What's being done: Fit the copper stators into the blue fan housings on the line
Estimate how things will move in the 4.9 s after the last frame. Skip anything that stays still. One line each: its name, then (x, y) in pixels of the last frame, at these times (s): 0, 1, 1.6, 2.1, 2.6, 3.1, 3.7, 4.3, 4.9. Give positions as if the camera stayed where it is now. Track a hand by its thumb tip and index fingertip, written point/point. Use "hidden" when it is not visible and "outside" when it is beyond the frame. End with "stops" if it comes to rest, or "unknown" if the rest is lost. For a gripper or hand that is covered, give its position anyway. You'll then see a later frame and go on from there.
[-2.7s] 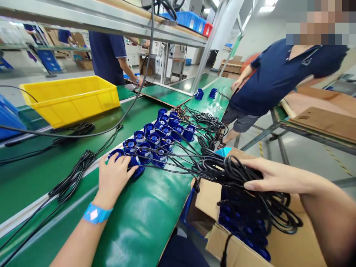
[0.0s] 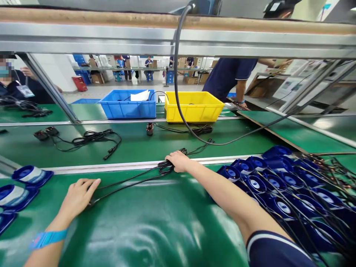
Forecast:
copper stator pair with black cords: (89, 200) (109, 214) (107, 227) (113, 231) (112, 230) (112, 230) (110, 225) stops
copper stator pair with black cords: (150, 129) (152, 133) (116, 198) (124, 197) (125, 192) (125, 194) stops
copper stator pair with black cords: (46, 133) (46, 133) (46, 133) (46, 133) (46, 133) (46, 133) (46, 133) (75, 134) (76, 133)
right hand: (177, 165)/(167, 159) (152, 139)/(157, 134) (140, 197)/(129, 174) (180, 154)/(178, 154) (199, 215)/(186, 205) (202, 185)/(196, 183) (131, 145)/(129, 137) (141, 144)/(145, 141) (130, 130)/(131, 128)

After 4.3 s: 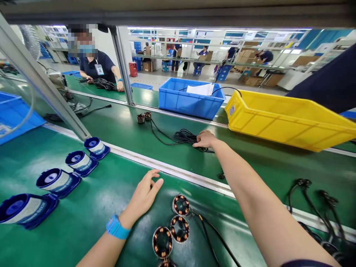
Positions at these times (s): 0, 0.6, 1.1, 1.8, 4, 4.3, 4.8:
copper stator pair with black cords: (164, 251) (164, 251) (164, 251) (164, 251) outside (165, 255) outside
copper stator pair with black cords: (180, 217) (180, 217) (180, 217) (180, 217) (201, 230) (204, 236) (214, 239)
copper stator pair with black cords: (144, 118) (150, 119) (173, 129) (214, 153) (231, 258) (228, 259) (238, 266)
left hand: (162, 179)/(160, 172) (161, 179)/(160, 172) (162, 181)/(156, 167) (185, 152)/(191, 139) (211, 213)/(217, 198) outside/(174, 226) outside
right hand: (195, 146)/(199, 144) (194, 127)/(193, 125) (232, 96)/(227, 94) outside/(343, 247) unknown

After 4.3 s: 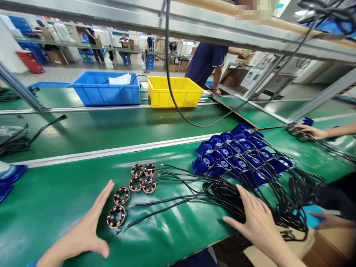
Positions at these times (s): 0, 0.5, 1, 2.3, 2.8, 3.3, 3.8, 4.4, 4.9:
copper stator pair with black cords: (118, 206) (128, 213) (148, 202) (145, 202) (146, 203) (145, 203) (145, 203) (143, 200) (143, 200)
copper stator pair with black cords: (14, 142) (14, 142) (14, 142) (14, 142) (14, 142) (14, 142) (14, 142) (14, 142) (1, 119)
left hand: (109, 245)/(112, 183) (136, 224)/(129, 195) (156, 211)/(144, 189) (145, 225)/(150, 215) (141, 225)/(150, 216) (141, 225)/(150, 215) (144, 226)/(151, 215) (105, 187)/(101, 175) (106, 191)/(104, 176)
right hand: (228, 204)/(236, 182) (172, 219)/(168, 202) (177, 178)/(180, 179) (157, 199)/(153, 199) (145, 197)/(141, 199) (144, 197)/(140, 201) (141, 198)/(134, 196) (98, 149)/(80, 137) (65, 117)/(73, 115)

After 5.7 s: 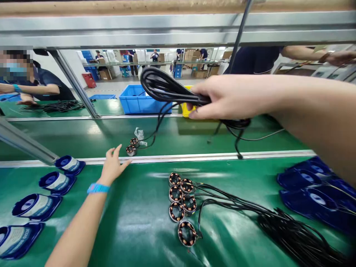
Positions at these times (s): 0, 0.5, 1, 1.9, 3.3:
copper stator pair with black cords: (132, 147) (189, 137) (212, 159) (187, 166) (192, 174)
left hand: (130, 161)/(121, 148) (141, 152)/(140, 144) (190, 169)/(187, 158) (176, 176)/(174, 174) (175, 183)/(173, 172)
right hand: (183, 101)/(198, 112) (279, 184)/(278, 160) unknown

